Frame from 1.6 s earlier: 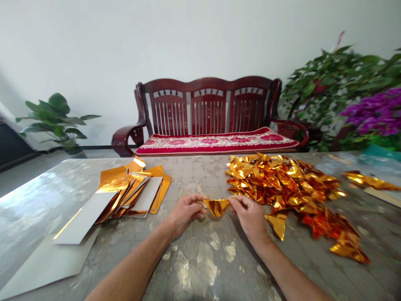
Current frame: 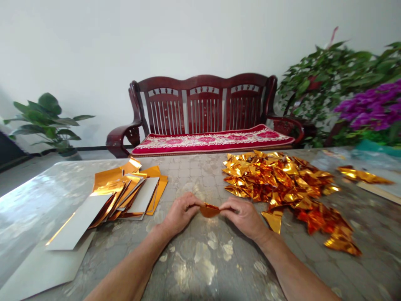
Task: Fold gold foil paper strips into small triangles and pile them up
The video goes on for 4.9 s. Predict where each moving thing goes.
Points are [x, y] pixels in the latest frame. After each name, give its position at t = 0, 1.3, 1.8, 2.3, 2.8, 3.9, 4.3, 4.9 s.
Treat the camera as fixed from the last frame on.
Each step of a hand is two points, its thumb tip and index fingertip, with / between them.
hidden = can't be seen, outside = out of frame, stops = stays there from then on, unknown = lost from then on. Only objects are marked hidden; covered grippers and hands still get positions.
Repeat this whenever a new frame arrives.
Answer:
folded gold foil paper: [209, 211] [213, 210] [212, 208] [212, 208] [209, 206] [210, 202] stops
left hand: [200, 206]/[206, 207] [207, 213]/[215, 209] [208, 212]/[214, 211] [208, 210]/[215, 210] [201, 204]/[204, 200] [204, 198]/[206, 201] [205, 197]/[207, 202] [206, 199]/[211, 199]
right hand: [222, 210]/[219, 212] [222, 212]/[221, 217] [222, 210]/[220, 215] [221, 208]/[218, 212] [219, 206]/[218, 204] [217, 197]/[212, 200] [218, 196]/[214, 202] [218, 197]/[212, 197]

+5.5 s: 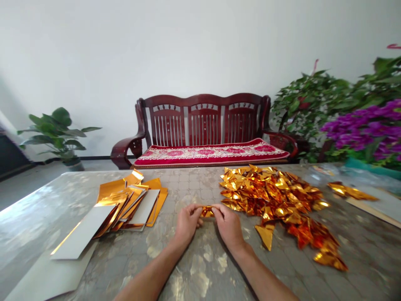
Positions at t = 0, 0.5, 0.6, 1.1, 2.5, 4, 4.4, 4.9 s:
left hand: [203, 207]/[206, 209] [206, 207]/[204, 214] [207, 207]/[205, 213] [209, 208]/[208, 211] [211, 206]/[210, 212] [212, 206]/[208, 212] [209, 206]/[207, 216] [207, 211]/[206, 215]
right hand: [215, 207]/[210, 207] [214, 207]/[211, 213] [215, 206]/[212, 213] [217, 206]/[213, 209] [217, 207]/[212, 208] [222, 206]/[217, 203] [221, 206]/[217, 202] [218, 212]/[214, 201]

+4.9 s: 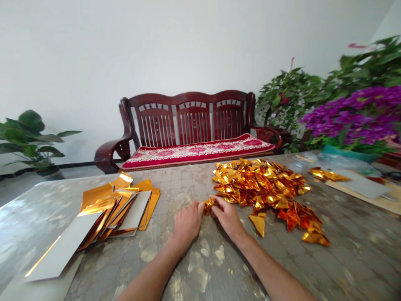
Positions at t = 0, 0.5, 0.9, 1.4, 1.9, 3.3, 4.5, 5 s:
folded gold foil paper: [208, 207] [206, 217] [203, 219] [203, 217] [208, 213] [208, 209] [206, 215] [204, 217]
left hand: [202, 206]/[201, 211] [203, 205]/[201, 202] [197, 204]/[194, 210] [198, 208]/[197, 214] [202, 206]/[204, 211] [206, 207]/[207, 209] [202, 205]/[203, 209] [202, 202]/[203, 203]
right hand: [212, 206]/[208, 196] [209, 208]/[206, 200] [212, 209]/[207, 202] [210, 211]/[204, 204] [212, 201]/[209, 202] [211, 204]/[208, 207] [208, 207]/[205, 211] [206, 208]/[203, 210]

